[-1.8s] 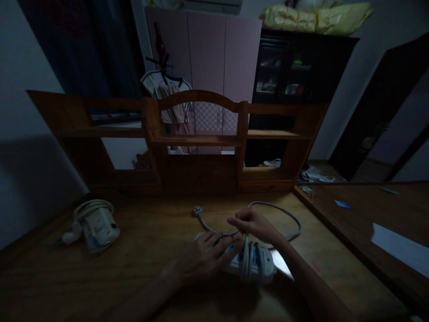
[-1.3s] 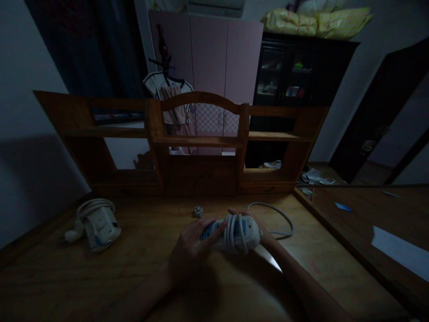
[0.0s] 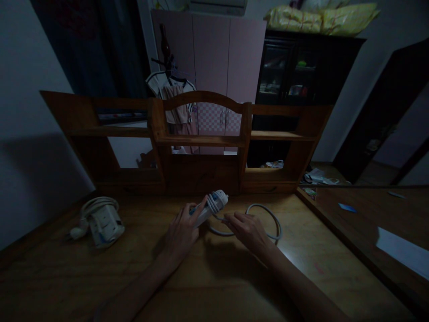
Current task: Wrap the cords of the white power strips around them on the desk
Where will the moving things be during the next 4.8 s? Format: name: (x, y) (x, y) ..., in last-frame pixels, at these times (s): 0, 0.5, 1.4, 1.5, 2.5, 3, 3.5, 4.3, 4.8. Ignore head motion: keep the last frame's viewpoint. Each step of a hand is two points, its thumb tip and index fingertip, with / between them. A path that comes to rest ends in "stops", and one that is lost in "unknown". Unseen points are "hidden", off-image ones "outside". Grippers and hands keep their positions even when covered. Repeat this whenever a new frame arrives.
white and blue power strip with gray cord: (206, 208) (208, 212) (207, 215) (207, 215) (213, 224) (234, 252) (238, 251) (186, 196) (213, 220)
left hand: (192, 226)/(206, 199) (192, 225)/(210, 202) (196, 222)/(215, 206) (196, 222)/(215, 206) (209, 231)/(225, 222) (223, 249)/(238, 244) (221, 251)/(235, 237) (192, 205)/(183, 192) (200, 226)/(218, 210)
right hand: (227, 223)/(228, 223) (227, 223)/(232, 224) (225, 224)/(228, 221) (225, 225)/(228, 220) (223, 239)/(228, 230) (234, 223)/(244, 234) (234, 214)/(238, 231) (229, 228)/(228, 224) (231, 231)/(228, 226)

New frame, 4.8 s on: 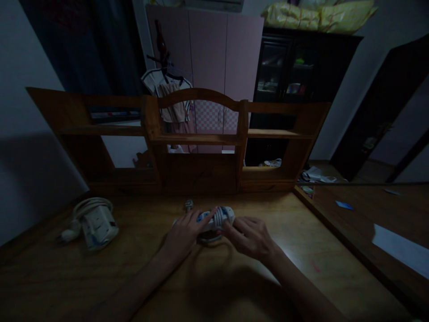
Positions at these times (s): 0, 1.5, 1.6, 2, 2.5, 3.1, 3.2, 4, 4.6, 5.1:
white and blue power strip with gray cord: (209, 220) (221, 228) (220, 228) (217, 223) (194, 200) (173, 196) (177, 198) (191, 216) (202, 221) (208, 225)
left hand: (196, 226)/(215, 209) (205, 237)/(215, 218) (205, 237)/(216, 219) (206, 234)/(213, 211) (202, 213)/(193, 202) (186, 201)/(173, 191) (188, 203)/(179, 196) (197, 211)/(200, 213) (207, 220)/(209, 219) (212, 232)/(215, 219)
right hand: (227, 231)/(224, 225) (230, 222)/(226, 214) unknown

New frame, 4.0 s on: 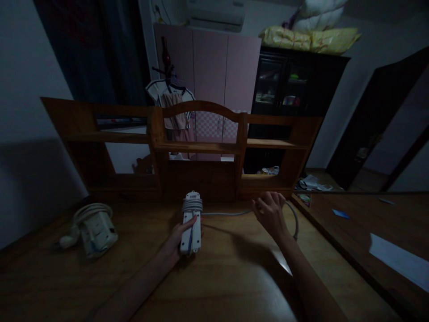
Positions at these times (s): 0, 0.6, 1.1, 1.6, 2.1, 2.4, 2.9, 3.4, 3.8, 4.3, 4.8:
white and blue power strip with gray cord: (192, 223) (202, 228) (208, 232) (208, 233) (207, 232) (199, 221) (187, 213) (204, 222) (223, 247) (235, 265) (215, 228)
left hand: (198, 218)/(200, 220) (207, 227)/(208, 226) (213, 238)/(215, 226) (213, 238)/(216, 227) (209, 236)/(214, 230) (204, 222)/(205, 217) (195, 217)/(189, 210) (190, 236)/(206, 211) (212, 250)/(230, 236) (218, 268)/(234, 253) (206, 238)/(212, 213)
right hand: (256, 202)/(257, 207) (221, 227)/(224, 223) (224, 227)/(229, 209) (224, 226)/(226, 212) (228, 225)/(224, 213) (228, 223)/(228, 224) (227, 224)/(228, 226) (218, 238)/(223, 237) (228, 232)/(244, 235) (222, 227)/(236, 242) (225, 228)/(224, 231)

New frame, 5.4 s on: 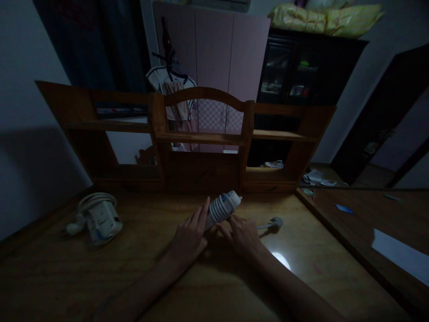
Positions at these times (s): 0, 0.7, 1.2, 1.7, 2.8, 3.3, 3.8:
white and blue power strip with gray cord: (214, 213) (214, 212) (214, 213) (197, 200) (225, 239) (223, 231) (209, 209)
left hand: (200, 233)/(210, 201) (200, 232)/(209, 208) (205, 229)/(210, 205) (192, 213)/(191, 189) (212, 240)/(223, 219) (212, 240)/(218, 215) (207, 219)/(206, 200)
right hand: (219, 225)/(226, 224) (219, 224)/(225, 226) (219, 224)/(225, 227) (228, 218)/(231, 223) (239, 217)/(235, 209) (229, 224)/(227, 221) (227, 229)/(218, 213)

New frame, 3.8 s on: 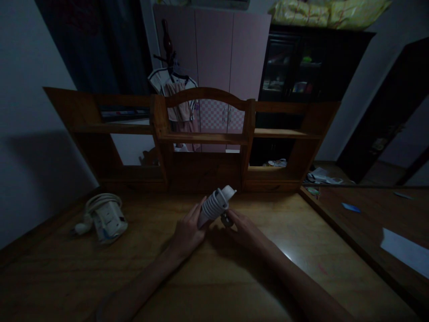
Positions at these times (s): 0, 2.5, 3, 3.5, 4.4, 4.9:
white and blue power strip with gray cord: (211, 208) (294, 210) stops
white power strip with cream cord: (108, 218) (108, 218) (108, 218) (123, 203) (222, 205) (220, 214)
left hand: (210, 218)/(208, 200) (213, 206)/(208, 215) unknown
right hand: (229, 229)/(220, 212) outside unknown

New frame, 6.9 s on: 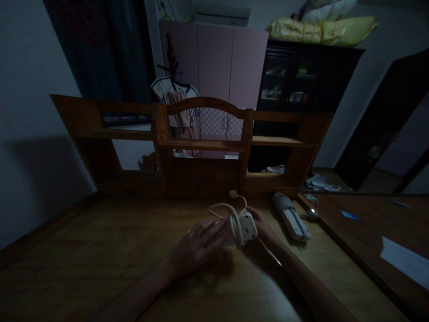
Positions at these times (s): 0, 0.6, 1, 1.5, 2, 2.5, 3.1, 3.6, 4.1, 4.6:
white power strip with cream cord: (231, 231) (226, 224) (216, 216) (211, 217) (212, 215) (210, 215) (219, 221) (223, 227) (223, 225) (218, 220)
left hand: (215, 245)/(229, 232) (212, 240)/(229, 227) (206, 236)/(218, 212) (208, 233)/(211, 204) (209, 233)/(214, 208) (208, 229)/(211, 205) (212, 236)/(218, 216) (216, 246)/(225, 227) (214, 242)/(227, 226) (213, 239)/(219, 215)
right hand: (243, 215)/(239, 212) (246, 208)/(243, 206) (238, 214)/(232, 213) (236, 219)/(227, 216) (238, 216)/(231, 210) (243, 210)/(237, 205) (246, 208)/(241, 203) (249, 206)/(243, 204) (250, 206)/(244, 204) (253, 205)/(249, 203)

